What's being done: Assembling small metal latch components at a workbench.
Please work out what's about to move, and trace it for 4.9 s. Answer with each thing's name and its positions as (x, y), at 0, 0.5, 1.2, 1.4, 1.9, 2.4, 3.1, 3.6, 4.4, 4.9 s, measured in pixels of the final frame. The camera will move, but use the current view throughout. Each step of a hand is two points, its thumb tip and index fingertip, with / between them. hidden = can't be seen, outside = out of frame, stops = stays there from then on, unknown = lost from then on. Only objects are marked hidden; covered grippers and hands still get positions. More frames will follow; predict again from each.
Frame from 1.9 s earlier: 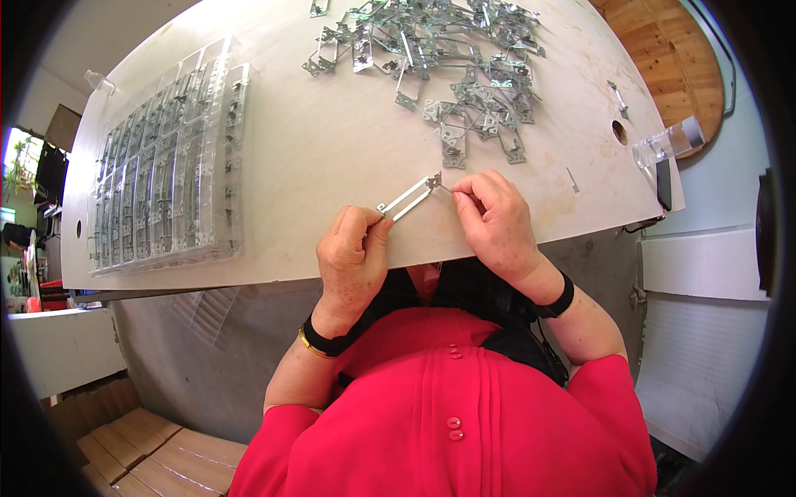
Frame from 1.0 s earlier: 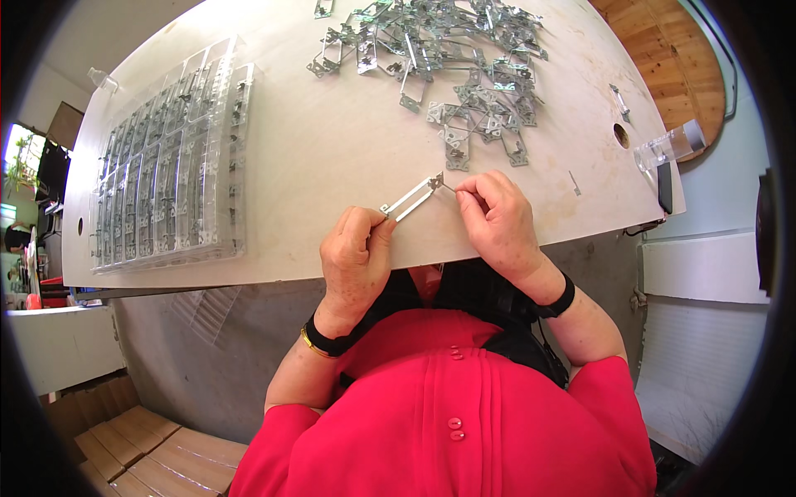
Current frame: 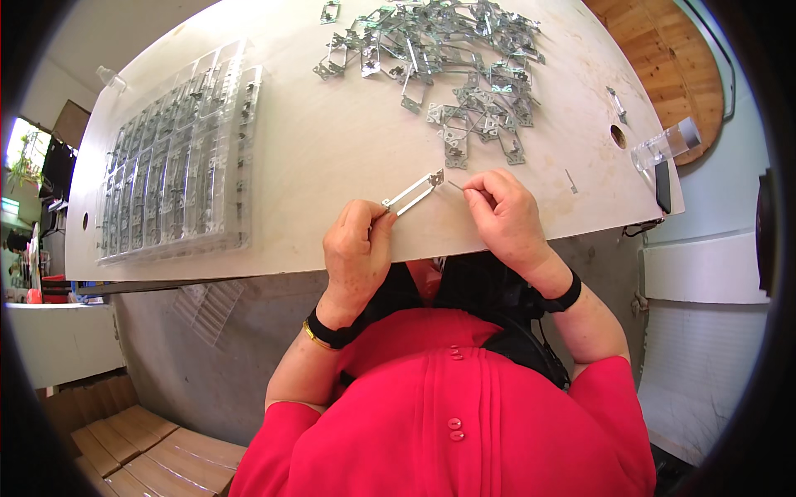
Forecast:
slotted metal latch bracket: (413, 194) (385, 192) (390, 195) (383, 200) (328, 199) (341, 196) (326, 199) (329, 195) (243, 176) (188, 165)
thin metal pin: (455, 185) (517, 168) (538, 164) (541, 162) (545, 163) (553, 169) (560, 166) (562, 169) (549, 167) (547, 171)
left hand: (387, 213)/(380, 218) (367, 226)/(368, 215) (398, 222)/(387, 203) (390, 221)/(384, 220) (359, 239)/(353, 228) (379, 230)/(363, 227) (364, 227)/(350, 234) (364, 231)/(352, 238) (198, 210)/(189, 220) (216, 188)/(212, 198)
right hand: (471, 192)/(472, 191) (526, 174)/(526, 173) (548, 172)/(546, 172) (549, 168)/(548, 170) (555, 169)/(554, 173) (559, 174)/(559, 177) (566, 173)/(566, 174) (569, 174)/(569, 175) (556, 172)/(556, 174) (554, 174)/(553, 176)

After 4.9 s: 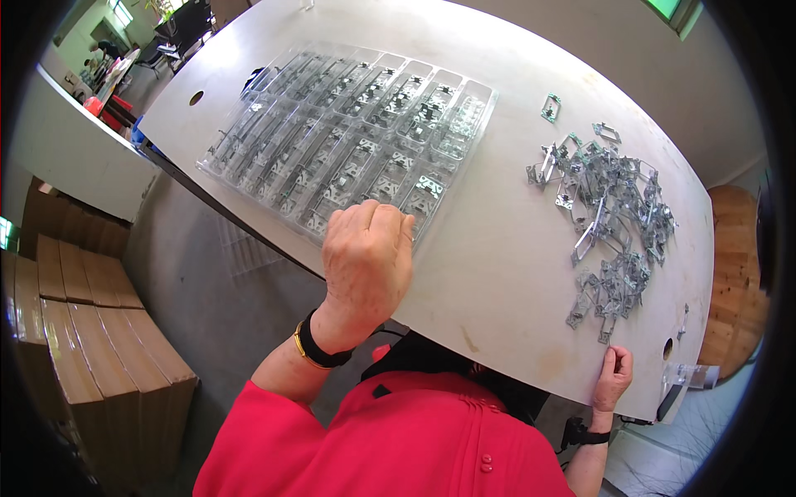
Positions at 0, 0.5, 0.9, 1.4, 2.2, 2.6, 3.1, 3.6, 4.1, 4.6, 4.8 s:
thin metal pin: (608, 344) (608, 343) (609, 342) (612, 343) (613, 342) (613, 342) (612, 340) (612, 342) (598, 324) (600, 334) (600, 333)
left hand: (406, 220)/(400, 230) (408, 220)/(407, 212) (392, 256)/(411, 225) (400, 257)/(413, 225) (408, 257)/(414, 228) (359, 243)/(384, 208) (358, 232)/(370, 215) (360, 235)/(368, 226) (400, 275)/(425, 248) (534, 320)/(547, 301) (557, 279)/(559, 256)

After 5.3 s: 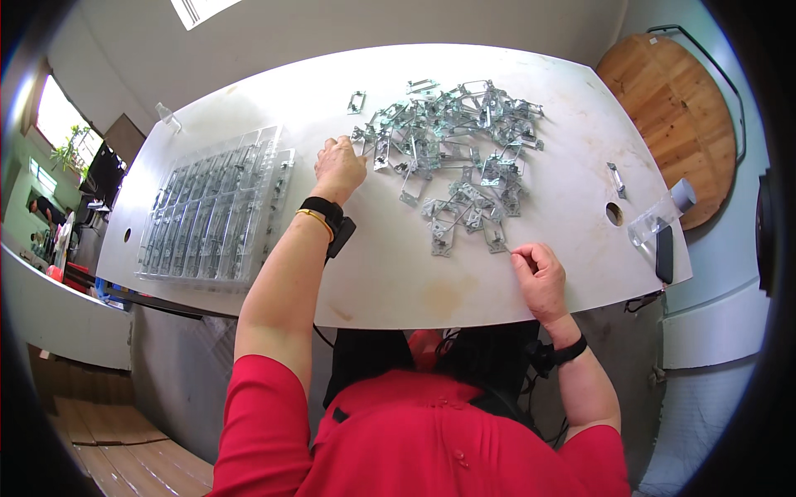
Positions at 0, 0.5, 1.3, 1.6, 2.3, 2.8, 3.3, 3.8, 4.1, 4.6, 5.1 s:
slotted metal latch bracket: hidden hidden hidden hidden (367, 218) (373, 212) (373, 212) (368, 212) (389, 244) (395, 261) (400, 260)
slotted metal latch bracket: (359, 140) (362, 147) (402, 174) (401, 173) (379, 191) (395, 191) (411, 192) stops
left hand: (363, 160)/(345, 145) (359, 166)/(348, 156) (387, 178)/(394, 163) (381, 181)/(389, 172) (369, 182)/(364, 173) (377, 165)/(368, 163) (355, 164)/(359, 155) (356, 217)/(358, 207) (368, 242)/(370, 240) (379, 252)/(378, 252) (394, 254)/(385, 243)

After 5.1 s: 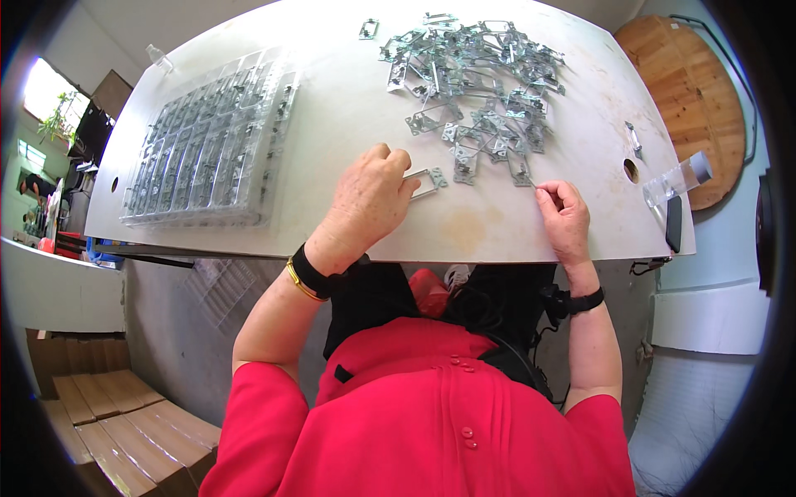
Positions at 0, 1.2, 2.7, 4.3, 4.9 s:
thin metal pin: (531, 183) (524, 175) (479, 192) (493, 191) (504, 185)
slotted metal latch bracket: (420, 185) (434, 214) (412, 197) (420, 183) (420, 183)
left hand: (410, 180)/(400, 169) (452, 253)/(445, 218) (387, 220)/(388, 204) (398, 190)/(388, 166) unknown
right hand: (541, 191)/(542, 191) (534, 182)/(536, 182) (488, 203)/(491, 199) (503, 202)/(506, 201) (513, 197)/(515, 197)

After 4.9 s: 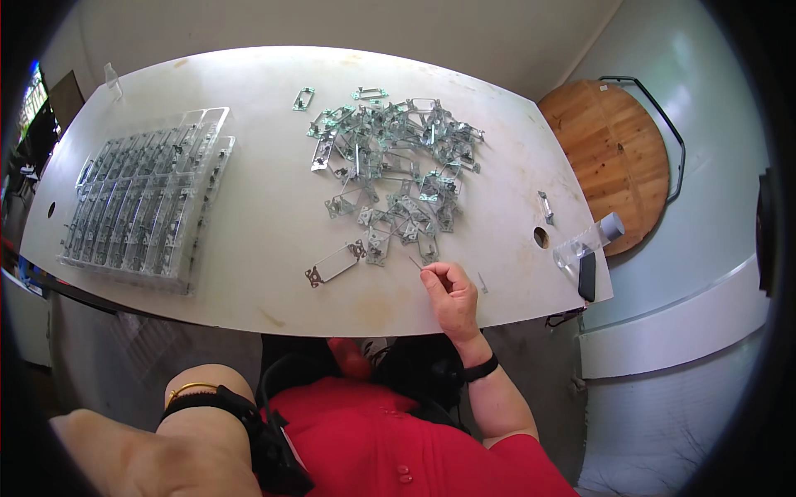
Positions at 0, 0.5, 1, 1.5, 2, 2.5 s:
thin metal pin: (415, 262) (416, 265) (411, 265) (430, 259) (435, 261) (423, 258)
right hand: (424, 273)/(426, 273) (423, 276)/(424, 274) (419, 275)/(421, 275) (435, 269)/(435, 268) (441, 270)/(439, 269) (427, 263)/(426, 261)

